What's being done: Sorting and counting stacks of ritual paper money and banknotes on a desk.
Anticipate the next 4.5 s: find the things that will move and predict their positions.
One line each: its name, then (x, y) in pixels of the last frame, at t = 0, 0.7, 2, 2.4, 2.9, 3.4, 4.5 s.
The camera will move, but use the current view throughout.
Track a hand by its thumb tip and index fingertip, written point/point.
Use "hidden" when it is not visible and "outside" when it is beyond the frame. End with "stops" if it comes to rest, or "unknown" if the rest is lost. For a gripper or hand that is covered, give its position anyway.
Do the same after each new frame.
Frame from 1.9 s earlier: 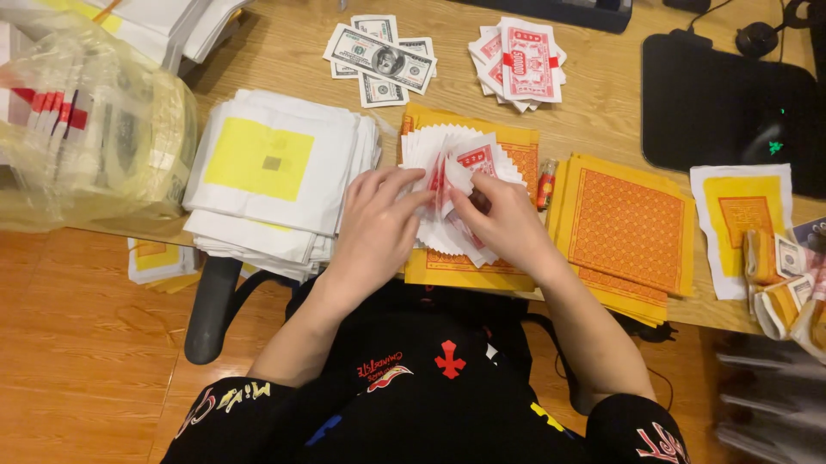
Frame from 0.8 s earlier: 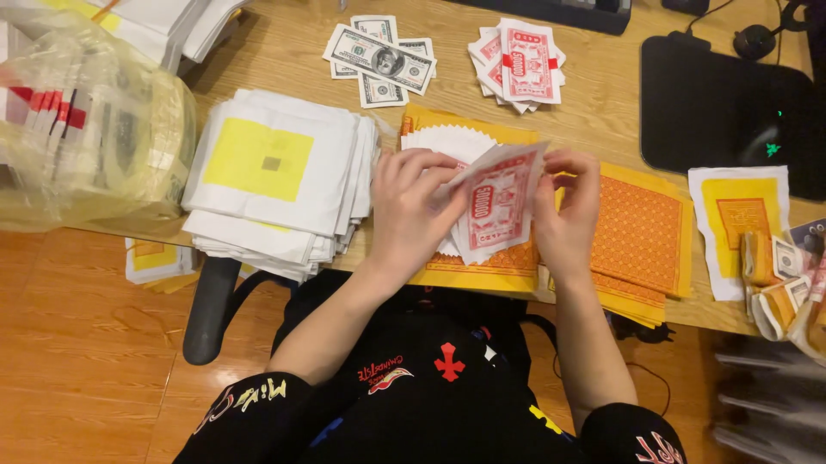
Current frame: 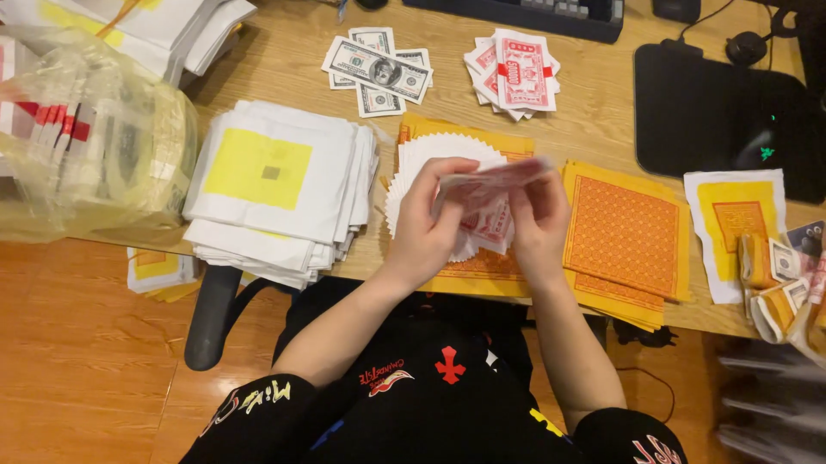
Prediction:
small bunch of red ritual banknotes: (494, 177) (512, 190) (530, 64) (498, 65) stops
left hand: (452, 193)/(472, 162) (464, 205)/(486, 187) (404, 179)/(408, 175) (472, 240)/(455, 234) (464, 242)/(460, 230) (461, 245)/(461, 230) (456, 252)/(458, 229)
right hand: (512, 187)/(513, 175) (498, 197)/(496, 184) (566, 66)/(560, 72) (463, 141)/(456, 124) (457, 155)/(446, 126) (485, 134)/(485, 138) (476, 174)/(484, 131)

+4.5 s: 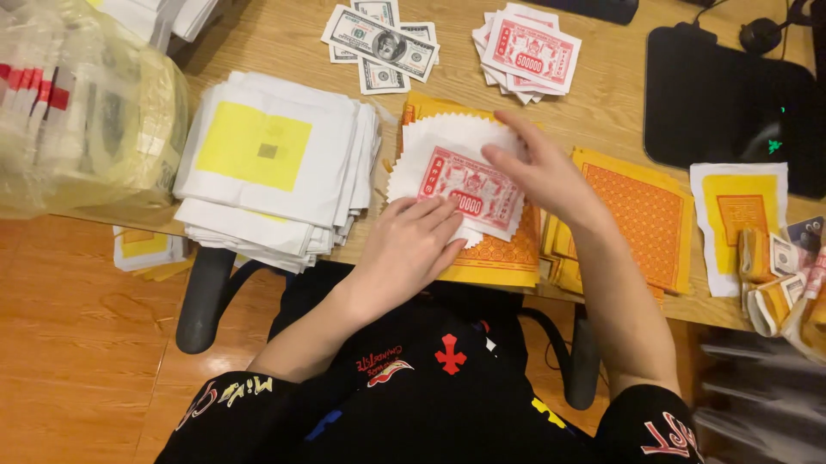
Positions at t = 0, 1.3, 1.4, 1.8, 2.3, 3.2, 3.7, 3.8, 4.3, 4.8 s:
fanned stack of red ritual banknotes: (462, 183) (504, 138) (530, 124) (508, 139) (514, 149) (508, 172) (508, 169) (508, 167) (509, 169) (470, 216)
left hand: (462, 241)/(464, 217) (449, 204)/(444, 176) (437, 194)/(393, 158) (479, 153)/(463, 147) (484, 169)/(462, 121) (473, 173)/(470, 164) (473, 173)/(469, 168) (472, 172)/(470, 164) (472, 174)/(469, 168) (447, 187)/(445, 176)
right hand: (486, 160)/(495, 114) (512, 142)/(531, 117) (542, 122)/(565, 101) (521, 153)/(550, 125) (518, 159)/(549, 127) (521, 144)/(549, 84) (541, 130)/(555, 97) (541, 131)/(552, 97) (541, 123)/(548, 96) (496, 205)/(496, 200)

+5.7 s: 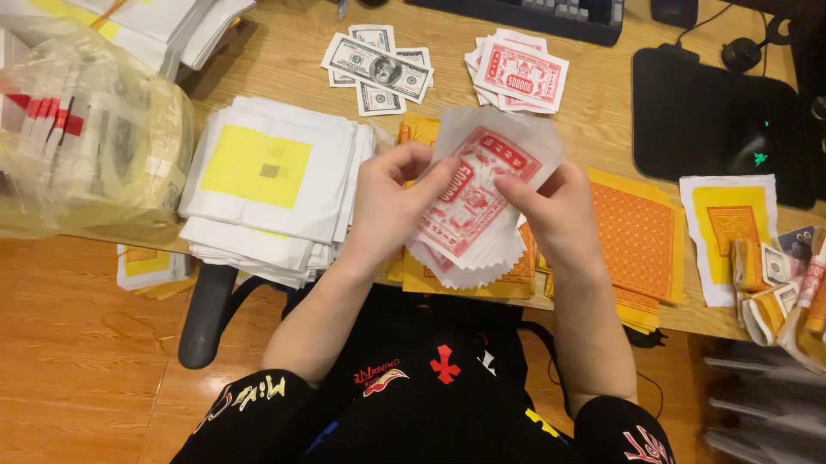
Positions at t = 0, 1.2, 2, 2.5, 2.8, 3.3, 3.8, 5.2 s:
fanned stack of red ritual banknotes: (467, 255) (467, 255) (467, 255) (467, 255) (467, 255) (465, 213) (464, 215) (477, 194)
small bunch of red ritual banknotes: (480, 187) (483, 196) (458, 153) (567, 52) (536, 53) (504, 72) stops
left hand: (461, 167)/(451, 168) (454, 147)/(463, 143) (434, 170)/(437, 146) (413, 160)/(412, 142) (423, 167)/(423, 150) (480, 249)/(475, 243) (477, 254)/(475, 243) (457, 194)/(426, 218)
right hand: (490, 180)/(501, 151) (487, 183)/(499, 168) (488, 182)/(495, 162) (564, 92)/(562, 89) (543, 83)/(530, 84) (501, 141)/(496, 136) (485, 181)/(482, 154) (514, 178)/(515, 123)

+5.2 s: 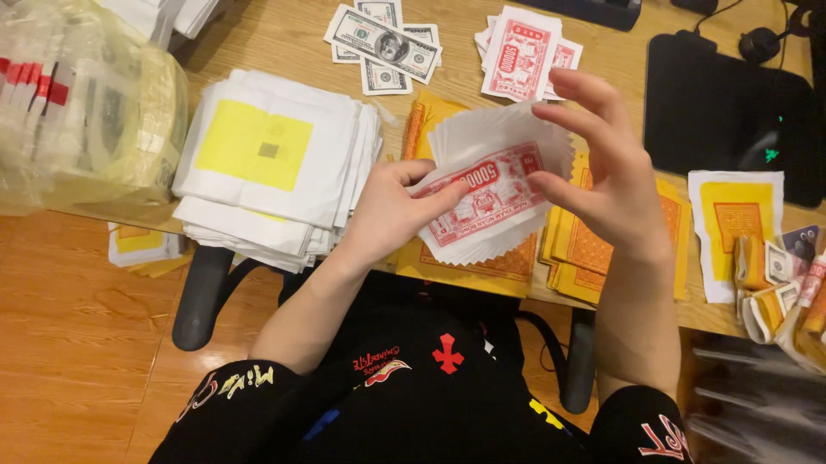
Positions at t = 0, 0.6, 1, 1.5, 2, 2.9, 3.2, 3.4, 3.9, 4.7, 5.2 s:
fanned stack of red ritual banknotes: (488, 187) (484, 191) (485, 200) (473, 213) (471, 252) (471, 252) (471, 252) (471, 252) (471, 252) (471, 252) (478, 188)
small bunch of red ritual banknotes: hidden hidden (500, 153) (464, 192) (487, 178) (496, 180) (492, 182) (492, 182) (504, 161) (566, 49) (532, 57)
left hand: (465, 185)/(431, 209) (464, 189)/(443, 208) (463, 194)/(450, 208) (447, 203)/(444, 129) (484, 174)/(469, 174) (465, 141)/(468, 139) (459, 142)/(466, 141) (454, 143)/(463, 143) (461, 185)/(479, 134) (437, 156)/(436, 135) (489, 227)/(485, 221)
right hand: (528, 171)/(534, 112) (513, 163)/(518, 113) (523, 147)/(528, 135) (498, 189)/(493, 181) (487, 198)/(500, 165) (497, 176)/(505, 173) (495, 178)/(501, 173) (494, 179)/(500, 174) (507, 168)/(520, 137) (603, 67)/(598, 68) (585, 55)/(576, 57)

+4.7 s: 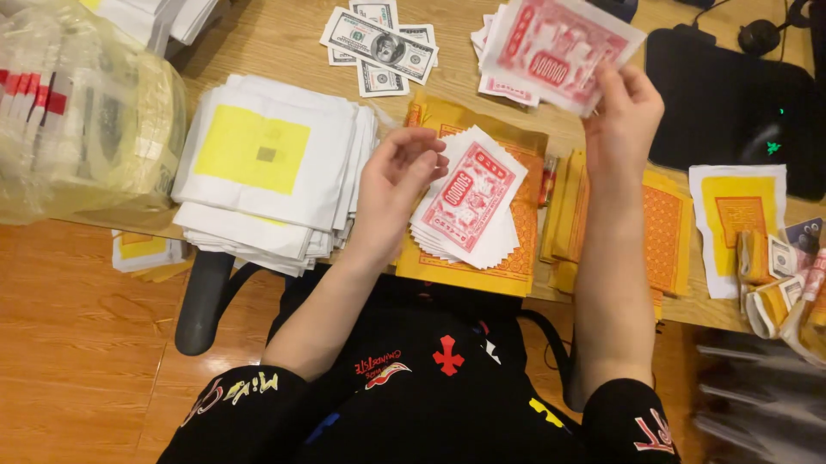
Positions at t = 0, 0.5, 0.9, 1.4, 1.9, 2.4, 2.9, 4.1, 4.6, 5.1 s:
small bunch of red ritual banknotes: (561, 48) (527, 55) stops
small bunch of red ritual banknotes: hidden hidden hidden hidden hidden hidden (476, 172) (464, 203) (481, 151) (468, 160)
left hand: (434, 158)/(432, 137) (487, 228)/(483, 222) (479, 230)/(473, 233) (478, 228)/(474, 231) (478, 230)/(475, 232) (478, 233)/(477, 233) (479, 236)/(477, 231) (468, 156)/(475, 150) (431, 152)/(442, 133) (421, 169)/(444, 147)
right hand: (599, 65)/(594, 66) (581, 53)/(572, 55) (499, 145)/(470, 124) (477, 153)/(455, 127) (468, 150)/(452, 130) (467, 150)/(456, 134) (481, 168)/(472, 147) (496, 179)/(487, 103) (489, 164)/(502, 121) (472, 169)/(470, 147)

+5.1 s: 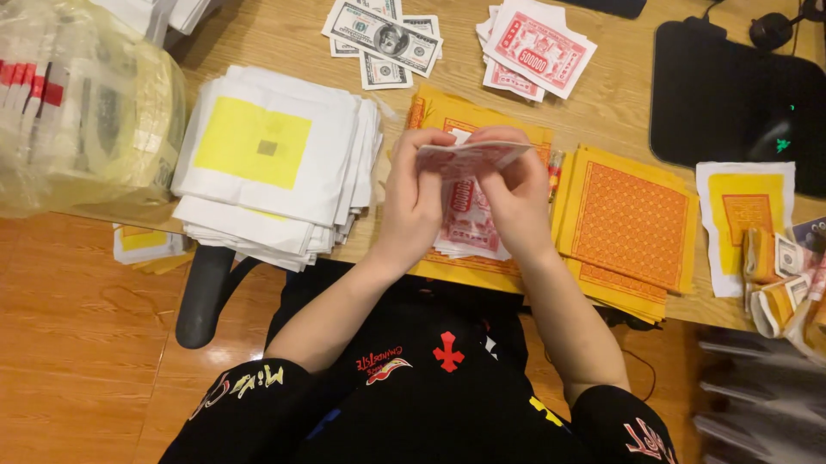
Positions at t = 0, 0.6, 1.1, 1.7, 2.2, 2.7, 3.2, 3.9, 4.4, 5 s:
fanned stack of red ritual banknotes: (471, 213) (471, 213) (471, 213) (481, 190) (472, 206) (477, 201) (474, 176) (477, 173) (591, 37) (536, 45)
small bunch of red ritual banknotes: (474, 155) (595, 29) (540, 42) stops
left hand: (425, 163)/(449, 141) (413, 143)/(405, 116) (474, 207)/(486, 197) (491, 238)/(488, 233) (470, 179)/(474, 167) (464, 168)/(472, 168) (442, 166)/(449, 145) (445, 165)/(453, 156) (435, 168)/(434, 146) (455, 192)/(456, 191)
right hand: (477, 163)/(475, 141) (578, 68)/(581, 72) (569, 69)/(569, 57) (476, 160)/(475, 142) (497, 172)/(496, 158) (499, 169)/(498, 157) (521, 160)/(535, 93) (487, 188)/(485, 160) (614, 60)/(609, 64) (609, 55)/(603, 64)

